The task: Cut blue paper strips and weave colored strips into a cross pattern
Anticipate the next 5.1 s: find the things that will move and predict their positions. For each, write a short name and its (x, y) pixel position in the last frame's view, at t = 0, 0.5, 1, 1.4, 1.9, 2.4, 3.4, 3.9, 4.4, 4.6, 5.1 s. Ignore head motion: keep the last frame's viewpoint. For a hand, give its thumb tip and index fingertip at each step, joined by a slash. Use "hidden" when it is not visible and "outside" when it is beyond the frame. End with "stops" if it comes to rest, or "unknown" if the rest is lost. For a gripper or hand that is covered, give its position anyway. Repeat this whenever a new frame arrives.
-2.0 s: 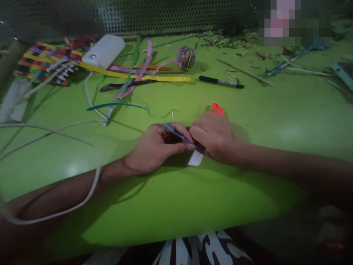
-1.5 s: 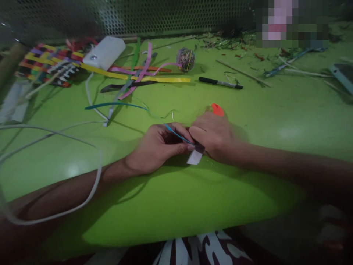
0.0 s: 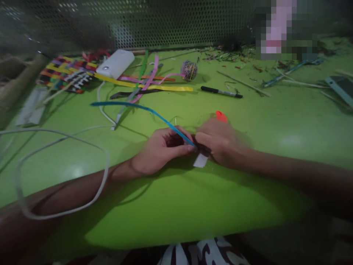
blue paper strip: (149, 110) (157, 99) (164, 102) (178, 103) (204, 107) (212, 114) (209, 118) (211, 114) (208, 113) (203, 108) (192, 101)
orange-handled utility knife: (210, 140) (216, 147) (215, 149) (220, 137) (240, 105) (249, 88) outside outside hidden hidden hidden
left hand: (198, 152)/(193, 144) (195, 148)/(189, 124) (198, 156)/(192, 128) (195, 162)/(197, 130) (201, 176)/(206, 140) (199, 172)/(204, 146) (199, 169)/(195, 146) (197, 165)/(194, 144) (201, 165)/(194, 149) (202, 161)/(195, 148) (202, 155)/(192, 146)
right hand: (196, 138)/(200, 147) (197, 147)/(193, 146) (196, 146)/(195, 151) (202, 134)/(202, 140) (226, 102)/(222, 102) (238, 89)/(235, 85) outside outside unknown

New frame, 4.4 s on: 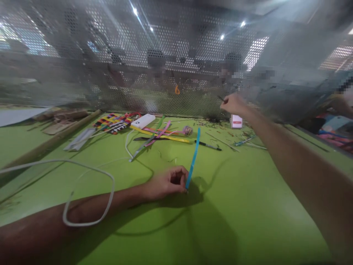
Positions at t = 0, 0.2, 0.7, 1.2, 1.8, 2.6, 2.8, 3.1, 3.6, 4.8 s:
blue paper strip: (195, 157) (192, 154) (186, 149) (180, 147) (170, 149) (160, 158) (160, 158) (159, 158) (159, 159) (157, 160)
orange-handled utility knife: hidden hidden hidden (201, 111) (206, 172) (196, 183) stops
left hand: (189, 195)/(185, 182) (190, 191)/(186, 182) (190, 185)/(184, 180) (190, 178)/(183, 180) (188, 174)/(187, 178) (188, 185)/(186, 185) (187, 187)/(186, 185) (188, 189)/(186, 186) (187, 190)/(185, 186) (187, 185)/(185, 186)

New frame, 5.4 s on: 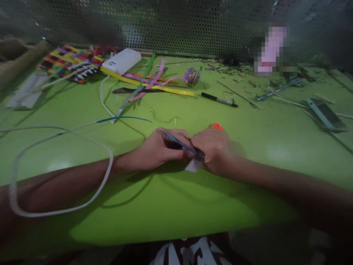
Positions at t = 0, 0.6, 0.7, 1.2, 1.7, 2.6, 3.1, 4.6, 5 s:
blue paper strip: (149, 121) (149, 121) (149, 120) (152, 119) (150, 118) (152, 118) (152, 119) (153, 108) (156, 106)
orange-handled utility knife: (204, 149) (203, 149) (203, 149) (202, 149) (202, 149) (200, 147) (201, 147) (211, 145) (213, 149)
right hand: (191, 145)/(197, 155) (189, 145)/(196, 155) (189, 145)/(196, 155) (189, 147)/(195, 155) (191, 146)/(192, 152) (193, 149)/(195, 152) (192, 149)/(195, 152) (202, 146)/(208, 153) (193, 150)/(194, 151)

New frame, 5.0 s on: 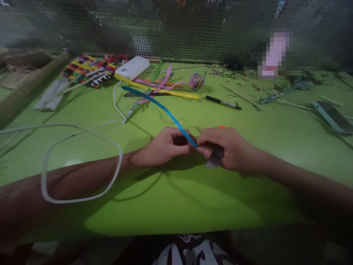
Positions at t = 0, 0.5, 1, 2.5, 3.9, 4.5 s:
blue paper strip: (164, 108) (167, 111) (189, 115) (179, 134) (163, 110) (159, 113)
orange-handled utility knife: (217, 149) (216, 150) (221, 122) hidden (217, 139) (218, 131)
left hand: (198, 153)/(199, 150) (197, 157)/(196, 154) (202, 169)/(198, 170) (198, 175)/(195, 173) (201, 145)/(194, 145) (203, 151)/(195, 145)
right hand: (198, 149)/(199, 151) (200, 147)/(203, 155) (202, 116)/(205, 124) (205, 61)/(215, 72) (201, 137)/(216, 145) (208, 129)/(216, 133)

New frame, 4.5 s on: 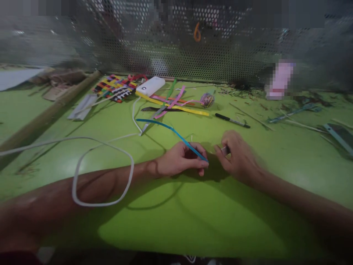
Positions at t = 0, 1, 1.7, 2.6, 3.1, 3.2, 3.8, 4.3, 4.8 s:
blue paper strip: (174, 130) (172, 135) (173, 141) (172, 140) (172, 140) stops
orange-handled utility knife: (227, 149) (217, 165) stops
left hand: (214, 170)/(205, 162) (210, 165)/(206, 172) (212, 167)/(208, 173) (218, 171)/(210, 173) (215, 169)/(208, 174) (214, 168)/(208, 174) (211, 165)/(205, 174) (219, 169)/(207, 174) (213, 167)/(208, 173)
right hand: (217, 146)/(225, 151) (206, 161)/(214, 172) (204, 159)/(215, 170) (208, 162)/(215, 170) (206, 160)/(214, 171) (206, 160)/(214, 170) (206, 158)/(216, 170) stops

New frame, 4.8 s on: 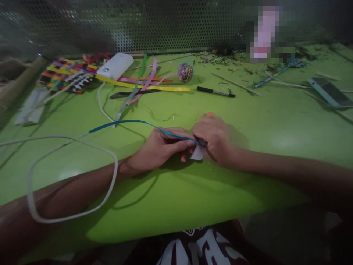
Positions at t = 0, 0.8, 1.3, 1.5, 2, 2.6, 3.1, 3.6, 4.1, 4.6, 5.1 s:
blue paper strip: (143, 121) (142, 121) (137, 132) (137, 130) (138, 131) (135, 128) (137, 130) stops
left hand: (198, 142)/(194, 150) (196, 142)/(194, 149) (196, 142)/(193, 153) (196, 142)/(194, 151) (195, 142)/(193, 151) (194, 142)/(192, 152) (195, 142)/(193, 151) (195, 143)/(193, 152) (196, 143)/(191, 154) (196, 143)/(190, 155) (196, 143)/(189, 156)
right hand: (189, 135)/(203, 145) (191, 137)/(203, 145) (194, 138)/(203, 145) (194, 138)/(203, 145) (195, 139)/(204, 146) (189, 138)/(203, 147) (195, 139)/(204, 146) (193, 140)/(202, 146) (191, 140)/(203, 147) (190, 139)/(202, 146) (192, 142)/(200, 145)

